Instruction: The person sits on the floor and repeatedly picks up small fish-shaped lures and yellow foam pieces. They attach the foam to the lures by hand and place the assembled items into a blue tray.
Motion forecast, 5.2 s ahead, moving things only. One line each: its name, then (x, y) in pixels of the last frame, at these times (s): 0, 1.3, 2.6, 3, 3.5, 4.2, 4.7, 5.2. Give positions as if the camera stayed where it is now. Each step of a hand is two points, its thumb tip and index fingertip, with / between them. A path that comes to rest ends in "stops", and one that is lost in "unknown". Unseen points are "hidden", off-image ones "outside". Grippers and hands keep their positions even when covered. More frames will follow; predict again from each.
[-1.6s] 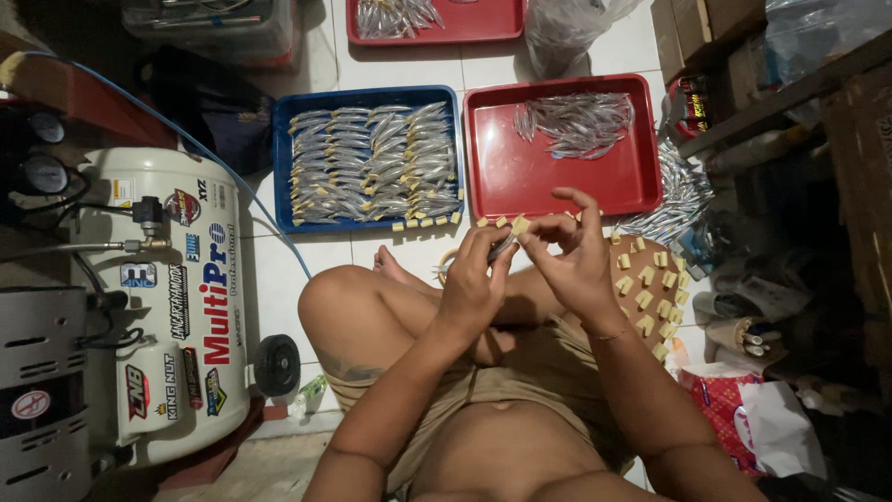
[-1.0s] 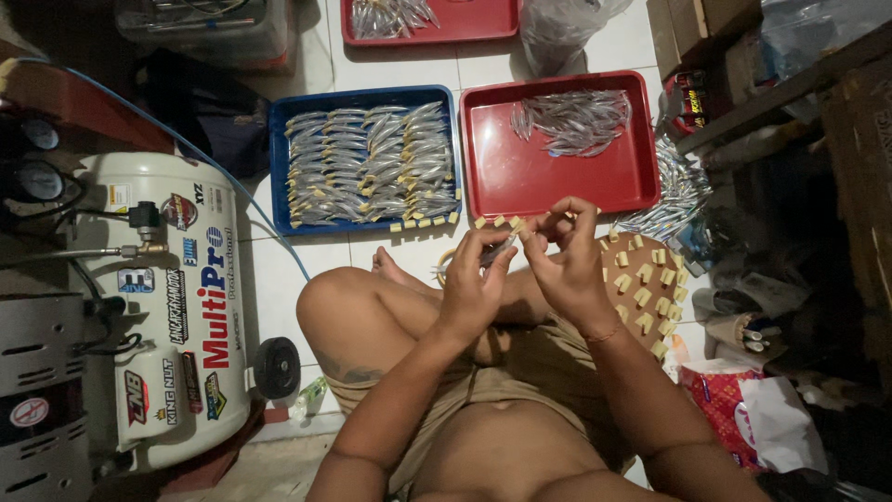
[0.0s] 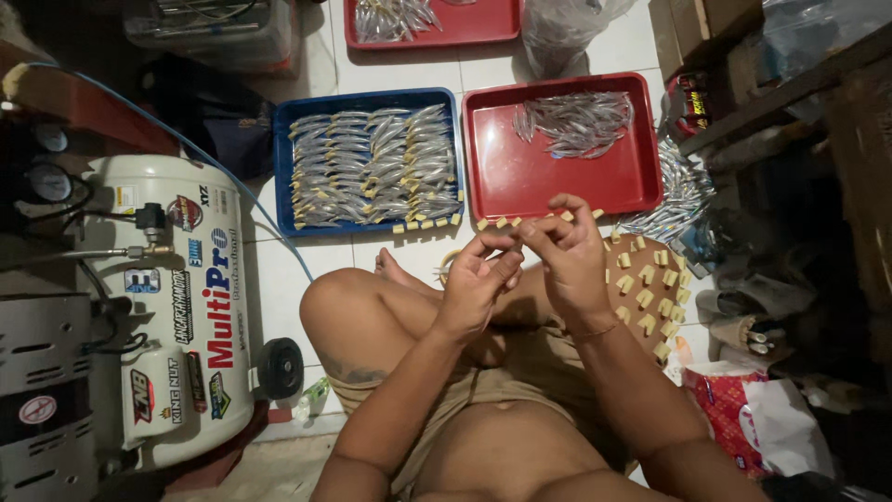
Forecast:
silver fish-shaped lure: (502, 252) (501, 269) (500, 261) (471, 220) (304, 182) hidden hidden hidden
yellow foam piece: (523, 231) (525, 236) (500, 238) (452, 211) hidden hidden hidden hidden
silver fish-shaped lure: hidden hidden hidden hidden hidden (537, 156) (496, 252) (515, 266)
left hand: (516, 257)/(512, 247) (502, 247)/(523, 255) (501, 225)/(507, 222) (457, 220)/(457, 204) (294, 185)/(291, 180) (384, 191)/(385, 177) (483, 237)/(509, 235) (502, 260)/(529, 262)
right hand: (522, 227)/(550, 201) (526, 221)/(517, 189) (502, 277)/(518, 235) (519, 239)/(514, 193) (598, 148)/(617, 137) (541, 169)/(529, 164) (596, 248)/(606, 224) (680, 260)/(681, 249)

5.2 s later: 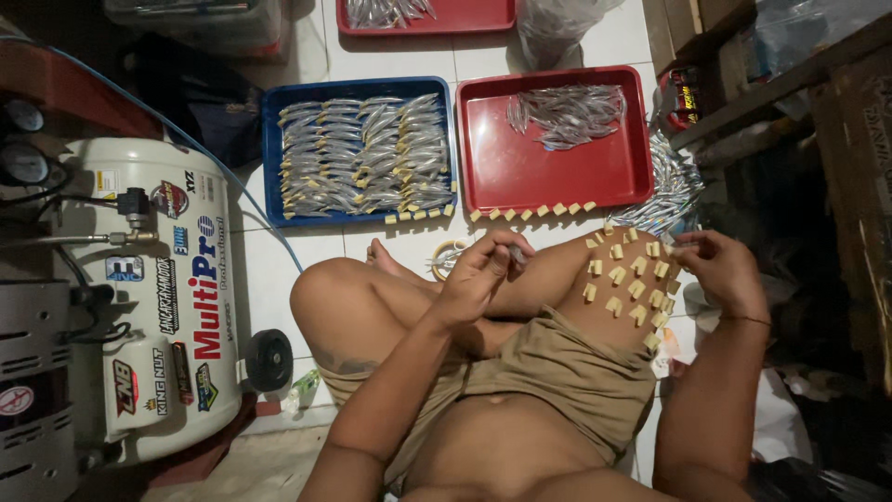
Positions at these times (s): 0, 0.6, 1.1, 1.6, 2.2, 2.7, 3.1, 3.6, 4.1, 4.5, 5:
silver fish-shaped lure: (516, 255) (518, 267) (515, 266) (510, 271) (504, 271) (502, 263) (491, 241) (485, 244) (493, 248) stops
yellow foam piece: (669, 248) (652, 245) (538, 219) (521, 233) (520, 229) (516, 225) (507, 215) (507, 217) (508, 218) (517, 221) (519, 227)
left hand: (503, 249)/(530, 251) (511, 262)/(531, 256) (507, 251)/(522, 251) (504, 248)/(524, 258) (503, 248)/(519, 257) (498, 243)/(505, 239) (499, 239)/(499, 226) (504, 243)/(500, 230) (511, 250)/(503, 237) (515, 249)/(512, 235) (511, 255)/(509, 244)
right hand: (675, 253)/(675, 242) (658, 243)/(665, 234) (537, 229)/(538, 216) (519, 231)/(519, 221) (512, 236)/(530, 175) (538, 223)/(558, 167) (521, 235)/(513, 239) (523, 223)/(525, 216) (519, 222)/(520, 218) (521, 235)/(545, 197) (524, 220)/(527, 180)

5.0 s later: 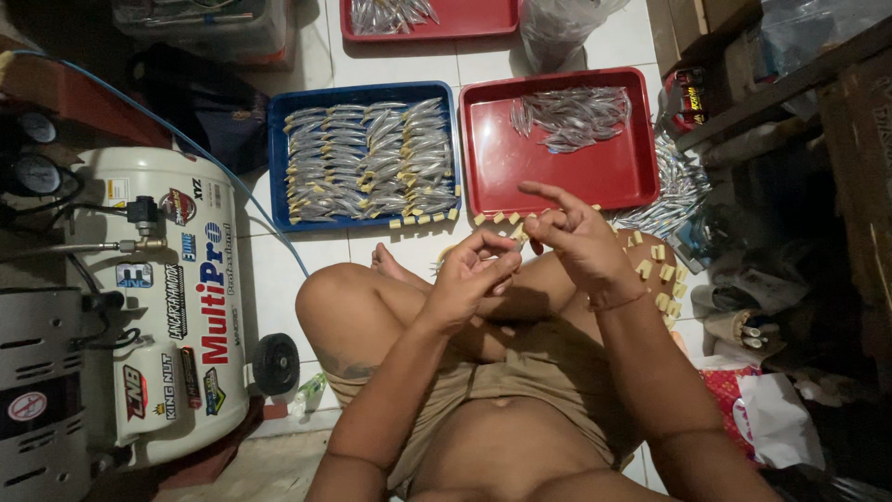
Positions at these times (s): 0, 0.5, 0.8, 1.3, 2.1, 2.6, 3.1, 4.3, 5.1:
silver fish-shaped lure: (502, 254) (497, 250) (497, 249) (497, 247) (501, 255) (499, 269) (497, 266) (487, 235) (312, 198)
yellow foam piece: (523, 231) (518, 222) (520, 221) (517, 222) (516, 220) (513, 234) (516, 230) (467, 229) hidden
left hand: (515, 260)/(513, 248) (513, 248)/(505, 235) (516, 246)/(506, 232) (509, 250)/(507, 235) (505, 247)/(504, 235) (496, 245)/(515, 251) (495, 245)/(517, 252) (474, 240)/(476, 231) (294, 188)/(291, 188)
right hand: (528, 224)/(530, 184) (517, 235)/(555, 181) (525, 225)/(544, 205) (522, 229)/(559, 208) (548, 197)/(561, 174) (513, 231)/(543, 185) (519, 218)/(519, 175) (508, 256)/(523, 224) (561, 153)/(568, 153)

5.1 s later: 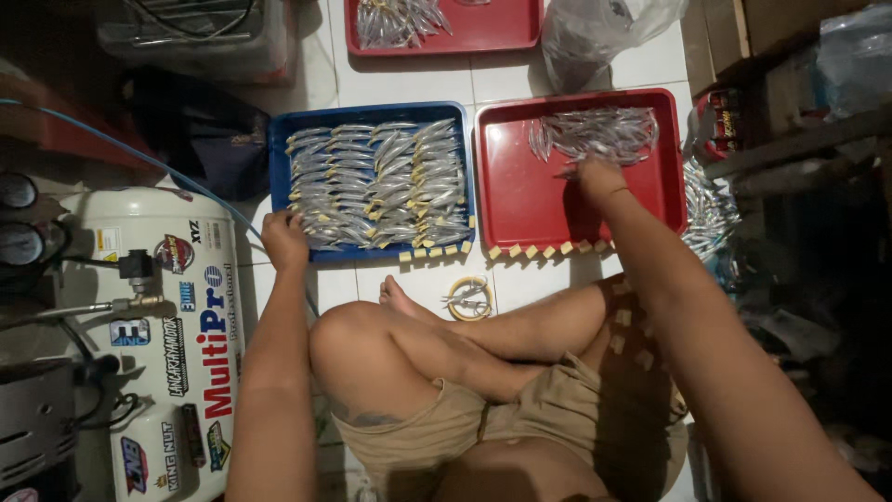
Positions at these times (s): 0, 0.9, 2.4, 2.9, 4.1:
silver fish-shaped lure: (569, 172) (546, 323) (548, 353) (519, 302) (535, 333)
left hand: (296, 213)/(293, 213) (530, 304)/(548, 296) (532, 348)/(539, 340) (502, 317)/(515, 295) (528, 326)/(538, 304)
right hand: (579, 172)/(586, 172) (557, 335)/(573, 329) (585, 360)/(590, 341) (672, 275)/(710, 236) (564, 339)/(570, 331)

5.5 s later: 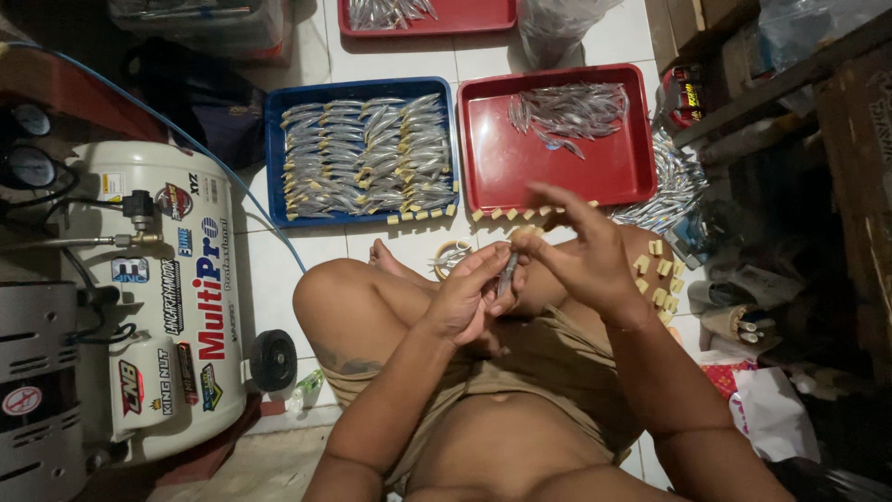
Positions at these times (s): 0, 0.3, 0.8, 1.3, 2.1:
silver fish-shaped lure: (506, 273) (502, 272) (487, 241) (485, 247) (495, 248)
yellow foam piece: (524, 236) (531, 239) (506, 214) (505, 216) (516, 218)
left hand: (506, 249)/(523, 252) (504, 249)/(517, 254) (499, 238)/(500, 225) (512, 246)/(502, 231) (514, 252)/(510, 238)
right hand: (514, 239)/(527, 180) (519, 240)/(533, 191) (516, 229)/(520, 224) (516, 222)/(524, 213) (522, 222)/(546, 184)

